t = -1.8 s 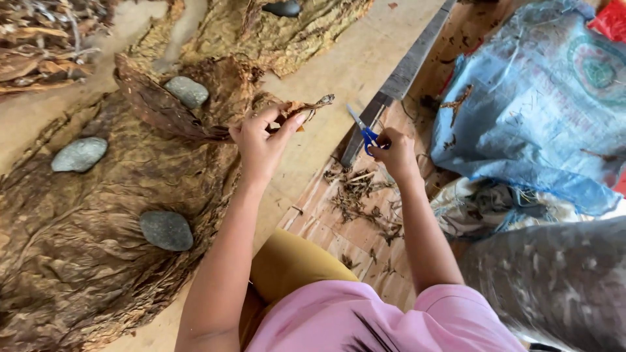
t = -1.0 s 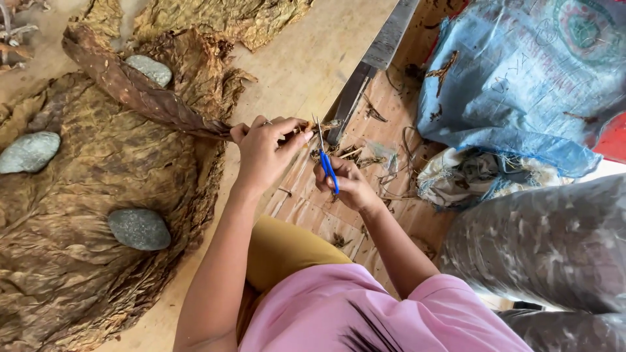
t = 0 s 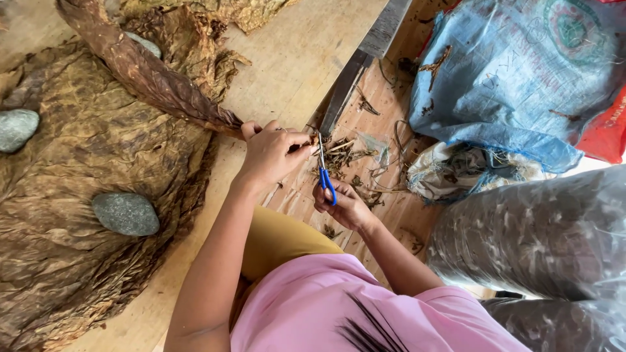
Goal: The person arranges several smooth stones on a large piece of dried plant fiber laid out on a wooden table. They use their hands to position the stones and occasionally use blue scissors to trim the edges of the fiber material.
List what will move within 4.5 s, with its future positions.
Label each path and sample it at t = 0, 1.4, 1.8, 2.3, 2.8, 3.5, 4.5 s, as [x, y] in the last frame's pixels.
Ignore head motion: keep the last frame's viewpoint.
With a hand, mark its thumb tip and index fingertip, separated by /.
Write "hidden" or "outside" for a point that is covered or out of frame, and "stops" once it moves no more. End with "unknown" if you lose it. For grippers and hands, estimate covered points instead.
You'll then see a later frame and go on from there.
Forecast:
blue-handled scissors: [324, 175] [250, 63] [258, 70] stops
large dried tobacco leaf: [152, 80] outside [7, 171] outside [44, 159] [40, 148] [80, 148]
left hand: [311, 148]/[307, 152] outside outside outside outside outside outside
right hand: [328, 191]/[319, 197] [260, 70]/[270, 54] [169, 78]/[152, 60] [30, 31]/outside outside outside outside

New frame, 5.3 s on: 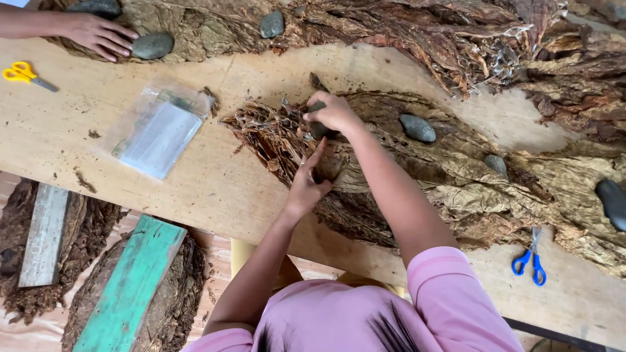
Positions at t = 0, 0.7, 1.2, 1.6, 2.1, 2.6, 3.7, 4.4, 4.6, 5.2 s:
large dried tobacco leaf: [430, 176] [427, 181] [418, 171] [413, 157] [413, 157] [413, 157] [419, 157] [421, 162] [433, 156] [440, 151]
long pale green-gray stone: [319, 119] [322, 109] [311, 129] [307, 114] [307, 124] [307, 133] stops
left hand: [329, 188]/[328, 142] [311, 161]/[305, 110] [308, 162]/[302, 111] [292, 133]/[296, 106] [314, 134]/[292, 100] [359, 173]/[362, 146] [385, 184]/[389, 183] [402, 198]/[408, 199] [408, 174]/[414, 171] [436, 146]/[439, 149]
right hand: [303, 117]/[307, 107] [322, 105]/[325, 77] [305, 126]/[309, 100] [293, 128]/[300, 107] [296, 141]/[299, 102] [403, 116]/[399, 102] [435, 191]/[438, 177] [471, 180]/[475, 181] [463, 205]/[456, 206] [512, 168]/[510, 181]

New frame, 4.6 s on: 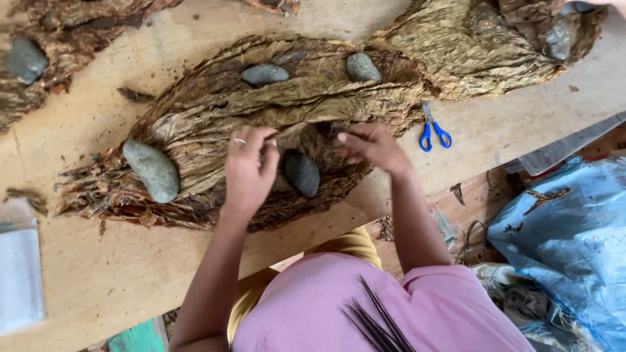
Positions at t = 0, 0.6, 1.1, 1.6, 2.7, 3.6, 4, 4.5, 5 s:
large dried tobacco leaf: [284, 110] [284, 103] [276, 81] [262, 86] [281, 120] [273, 124] [269, 127] [264, 143] [268, 145]
left hand: [273, 144]/[277, 138] [269, 107]/[275, 108] [227, 77]/[229, 83] [228, 80]/[233, 84] [308, 163]/[309, 164] [265, 171]/[269, 167] [251, 169]/[253, 168] [207, 212]/[210, 207] [220, 217]/[219, 216]
right hand: [342, 136]/[339, 139] [361, 72]/[368, 84] [358, 39]/[363, 30] [316, 35]/[306, 12] [379, 104]/[377, 97] [310, 171]/[287, 131] [295, 165]/[289, 157] [304, 186]/[300, 185] [306, 197]/[301, 200]

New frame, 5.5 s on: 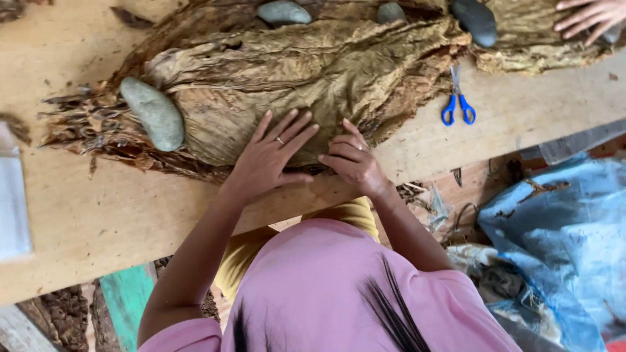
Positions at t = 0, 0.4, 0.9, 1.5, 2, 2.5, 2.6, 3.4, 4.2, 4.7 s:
dark gray oval stone: [318, 140] [318, 139] [332, 154] [324, 128] [312, 136] stops
left hand: [317, 177]/[318, 125] [294, 128]/[312, 112] [313, 150]/[328, 130] [329, 182]/[327, 159] [332, 144]/[340, 136] [357, 136]/[360, 130] [362, 139]/[365, 136] [369, 131]/[369, 131] [379, 179]/[377, 161] [281, 36]/[271, 35]
right hand: [323, 161]/[320, 161] [319, 159]/[336, 139] [325, 173]/[335, 138] [314, 148]/[335, 113] [379, 106]/[388, 103] [430, 66]/[430, 68] [416, 72]/[428, 70] [428, 92]/[436, 77] [355, 122]/[354, 83] [348, 149]/[353, 83]

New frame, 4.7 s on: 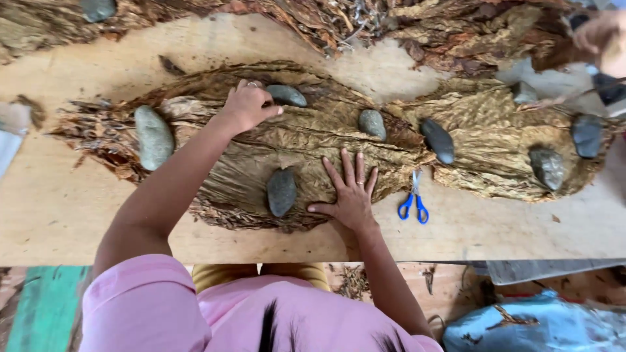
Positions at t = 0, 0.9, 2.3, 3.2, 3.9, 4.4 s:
large dried tobacco leaf: [279, 147] [273, 153] [276, 152] [268, 145] [261, 144] [272, 151]
flat blue-gray stone: [286, 96] [278, 97] [267, 89] [278, 69] [271, 73] [282, 82]
left hand: [278, 109]/[271, 107] [284, 136]/[290, 132] [284, 71]/[277, 69] [251, 67]/[247, 70] [208, 59]/[209, 62] [203, 59]/[202, 54]
right hand: [306, 212]/[324, 159] [290, 103]/[293, 90] [259, 102]/[272, 75] [270, 78]/[291, 68] [264, 77]/[280, 68] [182, 100]/[203, 76]

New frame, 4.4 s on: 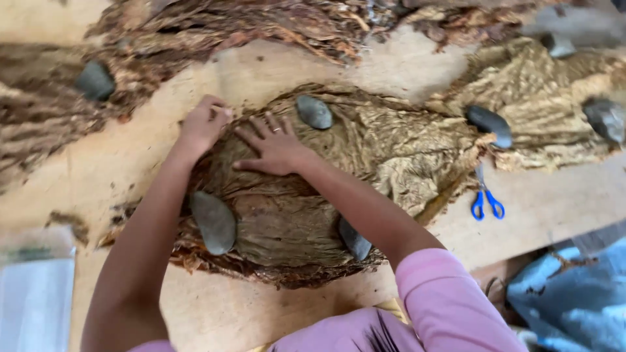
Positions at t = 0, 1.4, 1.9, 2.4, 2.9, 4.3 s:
large dried tobacco leaf: [328, 186] [333, 180] [344, 178] stops
left hand: [233, 113]/[227, 106] [367, 100]/[368, 92] [361, 88]/[362, 82] [389, 90]/[388, 86] [368, 79]/[367, 74] [457, 165]/[423, 118]
right hand: [232, 167]/[238, 131] [371, 101]/[373, 92] [398, 101]/[405, 104] [401, 95]/[404, 84] [407, 92]/[407, 88] [473, 127]/[472, 119]

